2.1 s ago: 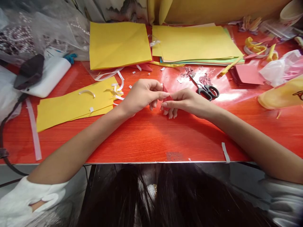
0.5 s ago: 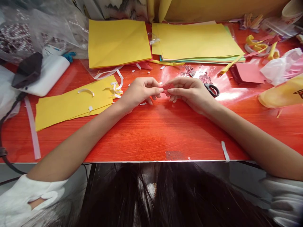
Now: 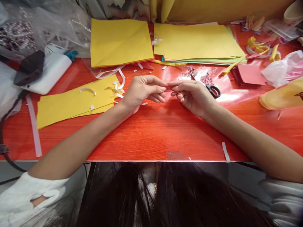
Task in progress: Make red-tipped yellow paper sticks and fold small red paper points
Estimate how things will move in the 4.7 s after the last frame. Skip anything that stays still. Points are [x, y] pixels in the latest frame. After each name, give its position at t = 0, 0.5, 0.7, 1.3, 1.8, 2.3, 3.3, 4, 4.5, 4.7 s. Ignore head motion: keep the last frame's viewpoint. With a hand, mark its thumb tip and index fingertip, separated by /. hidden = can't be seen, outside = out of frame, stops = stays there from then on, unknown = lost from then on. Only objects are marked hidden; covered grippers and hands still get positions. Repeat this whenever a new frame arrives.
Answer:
small red folded paper: [169, 89] [168, 93] [171, 92] [169, 95] [169, 96] [171, 100] [168, 96] [169, 101] [169, 102] [169, 100]
left hand: [164, 91]/[166, 87] [168, 94]/[165, 94] [169, 94]/[169, 91] [165, 93]/[170, 93] [166, 89]/[166, 90] [168, 87]/[165, 93] [164, 93]/[169, 92] [165, 101]/[167, 100] [166, 106]/[170, 104] [165, 101]/[168, 100]
right hand: [175, 90]/[169, 84] [171, 94]/[170, 91] [176, 90]/[173, 88] [169, 92]/[172, 94] [170, 97]/[168, 100] [170, 97]/[166, 105] [169, 100]/[165, 102] [171, 104]/[171, 108] [169, 105]/[167, 107] [172, 103]/[168, 102]

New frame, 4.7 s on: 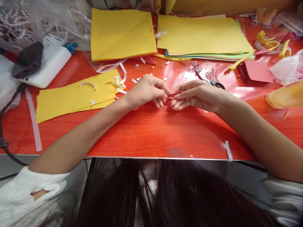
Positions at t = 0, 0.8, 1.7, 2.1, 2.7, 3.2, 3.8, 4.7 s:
small red folded paper: [172, 96] [178, 93] [171, 102] [171, 97] [171, 82] [172, 89] [172, 92] [174, 92]
left hand: [168, 97]/[171, 96] [173, 86]/[170, 89] [170, 92]/[167, 98] [170, 90]/[171, 89] [169, 93]/[170, 81] [169, 89]/[172, 92] [172, 86]/[162, 96] [171, 87]/[170, 89]
right hand: [176, 99]/[172, 98] [177, 84]/[176, 87] [169, 99]/[169, 108] [170, 97]/[169, 102] [171, 89]/[172, 90] [173, 86]/[177, 90] [174, 93]/[175, 100] [173, 90]/[173, 93]

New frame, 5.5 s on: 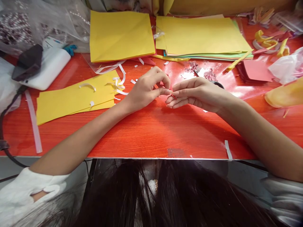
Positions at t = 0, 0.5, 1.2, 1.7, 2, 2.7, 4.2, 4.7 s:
small red folded paper: [171, 91] [169, 94] [169, 94] [166, 94] [166, 93] [167, 90] [166, 83] [169, 84]
left hand: [170, 91]/[168, 91] [168, 89]/[168, 83] [171, 91]/[169, 83] [170, 86]/[166, 87] [168, 87]/[166, 86] [168, 83]/[170, 86] [171, 86]/[160, 91] [168, 83]/[163, 85]
right hand: [174, 95]/[169, 96] [170, 96]/[167, 97] [167, 100]/[165, 103] [164, 102]/[164, 107] [163, 99]/[165, 106] [166, 97]/[167, 102] [164, 98]/[165, 104] [172, 88]/[169, 92]

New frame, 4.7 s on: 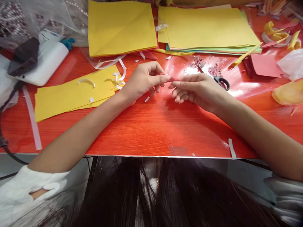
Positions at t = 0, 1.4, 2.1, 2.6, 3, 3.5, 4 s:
small red folded paper: [171, 79] [172, 80] [174, 84] stops
left hand: [171, 78]/[165, 80] [174, 90]/[175, 89] [171, 86]/[174, 83] [170, 86]/[175, 84] [168, 85]/[174, 83] stops
right hand: [174, 84]/[171, 88] [174, 90]/[171, 81] [173, 89]/[172, 76] [177, 86]/[176, 83] [177, 89]/[176, 81] [181, 86]/[179, 85] [180, 87]/[179, 88]

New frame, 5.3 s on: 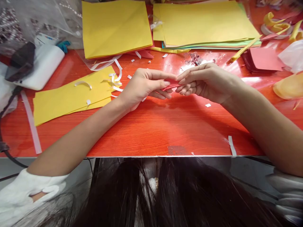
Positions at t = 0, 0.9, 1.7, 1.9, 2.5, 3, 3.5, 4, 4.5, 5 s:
small red folded paper: [172, 86] [169, 88] [165, 88] [166, 88] [167, 93] [168, 91] [169, 89] [167, 93] [168, 91] [166, 93]
left hand: [170, 84]/[176, 80] [171, 84]/[173, 85] [164, 82]/[163, 90] [165, 80]/[160, 92] [168, 88]/[167, 93] [167, 91]/[166, 93] [168, 88]/[166, 94] [167, 90]/[166, 96] [170, 87]/[166, 97] [165, 91]/[162, 98]
right hand: [181, 83]/[178, 81] [170, 89]/[167, 91] [167, 87]/[168, 97] [168, 87]/[170, 97] [170, 85]/[171, 93] [169, 83]/[171, 86] [168, 79]/[171, 83] [167, 80]/[171, 88] [168, 79]/[170, 88] [167, 81]/[170, 90]

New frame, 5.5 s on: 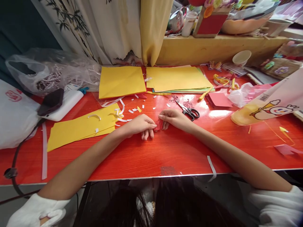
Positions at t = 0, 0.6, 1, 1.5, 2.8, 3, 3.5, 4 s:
small red folded paper: [159, 125] [159, 125] [159, 125] [158, 124] [155, 118] [156, 119] [156, 121] [155, 125]
left hand: [157, 127]/[153, 133] [158, 125]/[155, 130] [156, 123]/[151, 129] [159, 124]/[154, 128] [158, 114]/[156, 117] [160, 115]/[157, 118] [157, 114]/[155, 119] [155, 115]/[154, 123]
right hand: [156, 117]/[160, 121] [156, 116]/[161, 121] [156, 117]/[161, 122] [156, 116]/[160, 120] [155, 122]/[153, 125] [154, 125]/[156, 129] [154, 127]/[158, 131] [153, 126]/[157, 132]

